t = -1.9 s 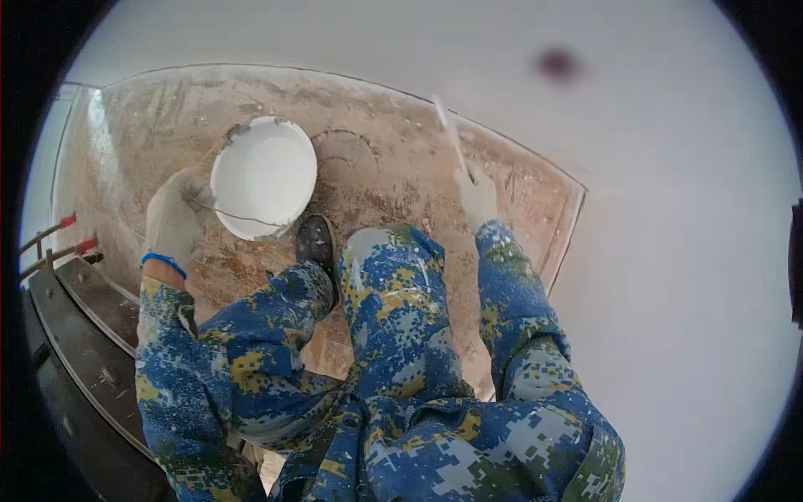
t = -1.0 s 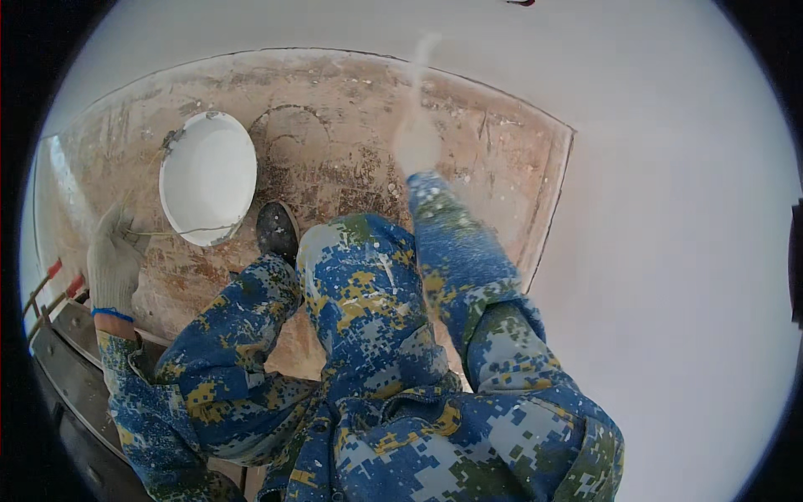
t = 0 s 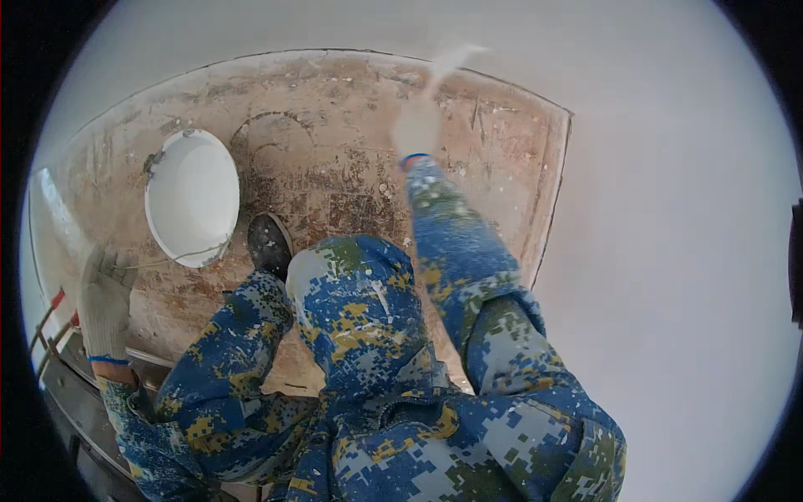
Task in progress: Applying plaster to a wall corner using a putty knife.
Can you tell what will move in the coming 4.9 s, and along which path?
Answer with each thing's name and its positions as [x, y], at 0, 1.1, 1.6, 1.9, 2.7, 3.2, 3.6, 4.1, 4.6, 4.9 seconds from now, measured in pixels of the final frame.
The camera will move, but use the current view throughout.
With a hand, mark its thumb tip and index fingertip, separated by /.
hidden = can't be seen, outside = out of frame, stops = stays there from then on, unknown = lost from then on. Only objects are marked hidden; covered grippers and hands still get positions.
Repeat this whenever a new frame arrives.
white bucket with wire handle: [192, 198] [176, 208] [166, 220] [177, 224] [177, 237] [131, 302] [96, 344] [72, 326] [77, 299] [75, 283]
white flat brush-like putty knife: [442, 70] [544, 124] [447, 83] [316, 75] [564, 107] [357, 61] [144, 193] [79, 235] [77, 239] [89, 248]
left hand: [99, 247]/[110, 233] [76, 268]/[87, 253] [80, 282]/[91, 263] [86, 297]/[94, 282] [96, 305]/[103, 287] [92, 330]/[84, 327] [59, 332]/[65, 328] [54, 304]/[61, 294] [55, 284]/[62, 276] [65, 296]/[67, 293]
right hand: [431, 100]/[424, 96] [503, 137]/[517, 139] [431, 109]/[437, 107] [315, 111]/[319, 115] [523, 140]/[529, 128] [335, 124]/[346, 124] [168, 212]/[184, 196] [82, 235]/[88, 214] [79, 228]/[83, 209] [88, 236]/[91, 221]

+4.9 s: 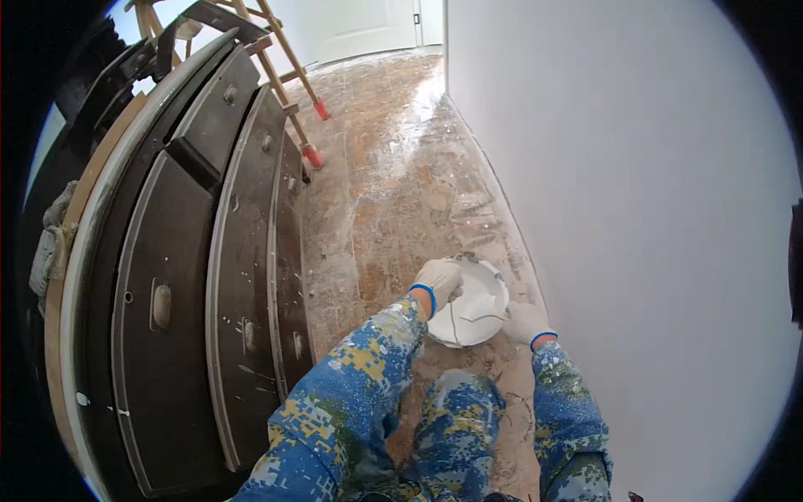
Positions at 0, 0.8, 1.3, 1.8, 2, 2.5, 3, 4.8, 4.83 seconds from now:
white bucket with wire handle: [467, 302] [451, 299] [471, 296] [481, 302] [477, 305] [478, 303] [478, 309] [448, 303] [447, 304]
white flat brush-like putty knife: [483, 309] [474, 317] [514, 333] [566, 376] [577, 415] [577, 396] [576, 395] [579, 498] [582, 497]
left hand: [449, 275]/[452, 279] [441, 276]/[446, 277] [457, 275]/[455, 270] [458, 254]/[459, 258] [455, 255]/[457, 260] [455, 252]/[457, 259] [449, 259]/[451, 265] [426, 249]/[425, 252] [424, 250]/[424, 252]
right hand: [499, 317]/[505, 312] [497, 326]/[498, 322] [532, 361]/[533, 354] [544, 398]/[544, 403] [545, 427]/[549, 430] [540, 404]/[547, 403] [540, 412]/[545, 411] [553, 464]/[558, 465] [555, 466]/[559, 467]

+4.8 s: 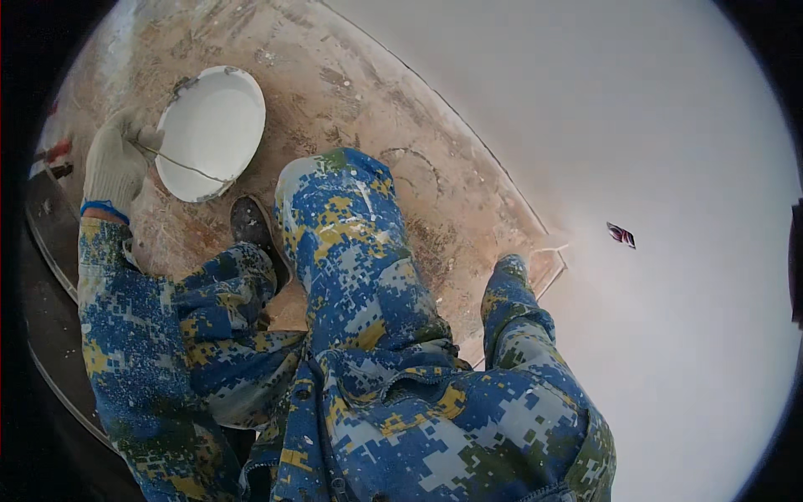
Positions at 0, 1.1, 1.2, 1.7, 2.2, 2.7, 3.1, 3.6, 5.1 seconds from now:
white bucket with wire handle: [211, 133] [137, 168] [178, 118] [137, 86] hidden hidden hidden hidden [132, 40]
white flat brush-like putty knife: [547, 248] [467, 164] [569, 224] [517, 185] outside outside [158, 10] [149, 46] [419, 82]
right hand: [495, 220]/[501, 219] [451, 190]/[459, 173] [527, 232]/[538, 226] [506, 229]/[506, 226] outside outside outside [162, 27]/[168, 26] [356, 83]/[373, 86]

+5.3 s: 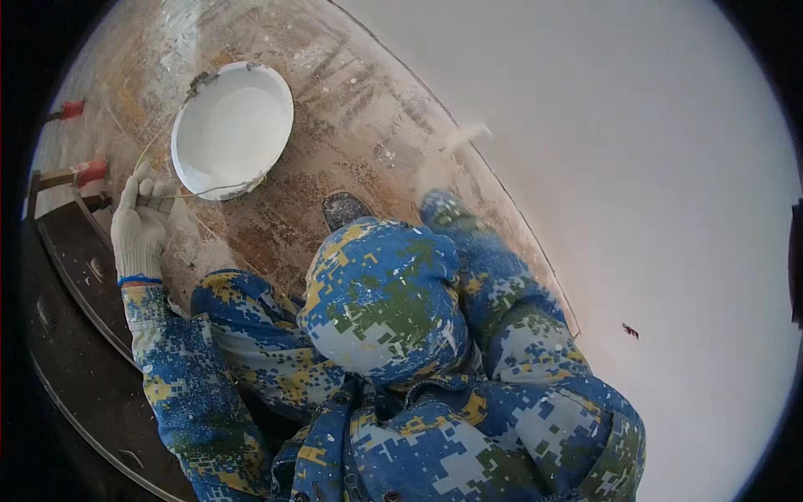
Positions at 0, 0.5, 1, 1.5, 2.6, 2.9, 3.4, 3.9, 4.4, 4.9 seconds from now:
white bucket with wire handle: [232, 131] [221, 141] [229, 135] [199, 152] [230, 118] [214, 111] [152, 67] [94, 80] hidden hidden
white flat brush-like putty knife: [460, 139] [509, 201] [465, 130] [409, 88] [362, 71] [375, 62] [432, 114] [156, 24] hidden [119, 54]
left hand: [131, 183]/[143, 173] [124, 192]/[138, 180] [127, 185]/[141, 174] [120, 192]/[132, 182] [167, 131]/[181, 128] [149, 129]/[163, 123] unknown
right hand: [419, 157]/[428, 159] [468, 209]/[474, 200] [412, 163]/[418, 150] [382, 137]/[391, 115] [355, 92]/[361, 100] [363, 106]/[372, 98] [418, 145]/[414, 129] [182, 22]/[192, 12] unknown

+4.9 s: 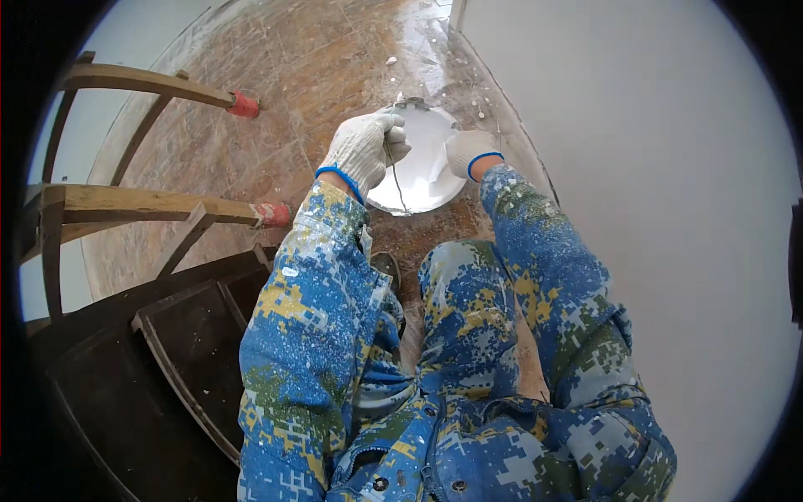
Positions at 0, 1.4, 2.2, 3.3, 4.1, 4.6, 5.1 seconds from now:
white bucket with wire handle: [414, 159] [467, 162] [455, 167] [465, 180] [456, 179] [447, 173] [431, 144]
white flat brush-like putty knife: [438, 167] [603, 262] [560, 177] [571, 188] [617, 372] [590, 278] [536, 136]
left hand: [394, 115]/[399, 119] [413, 120]/[421, 123] [410, 125]/[415, 128] [419, 130]/[425, 135] [399, 140]/[404, 141] [400, 133]/[405, 137] [401, 118]/[403, 121]
right hand: [455, 155]/[457, 154] [578, 282]/[572, 287] [543, 198]/[543, 206] [563, 207]/[558, 208] [595, 351]/[596, 353] [554, 269]/[561, 270] [521, 162]/[520, 172]

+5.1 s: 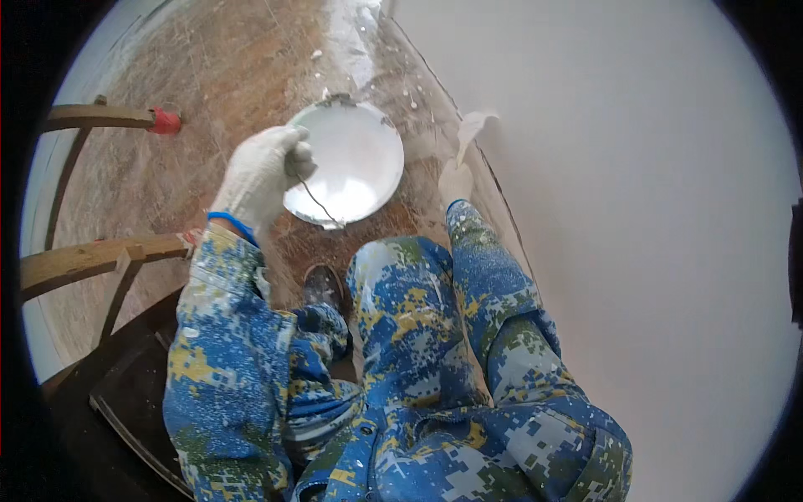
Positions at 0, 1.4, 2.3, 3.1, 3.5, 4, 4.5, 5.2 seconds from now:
white bucket with wire handle: [341, 162] [194, 31] [211, 27] [267, 42] [268, 44] [269, 42] [288, 22] [266, 17]
white flat brush-like putty knife: [469, 133] outside [274, 58] [374, 75] [451, 90] [453, 110] [414, 16] [397, 26]
left hand: [305, 135]/[308, 138] outside [184, 18]/[187, 21] [205, 35]/[213, 36] [202, 48]/[215, 50] [206, 47]/[217, 48] [226, 32]/[240, 33] [204, 29]/[217, 30]
right hand: [453, 164]/[452, 173] outside [286, 42]/[291, 45] [383, 105]/[391, 111] [424, 117]/[430, 127] [413, 125]/[417, 129] [383, 47]/[393, 51] [375, 41]/[379, 54]

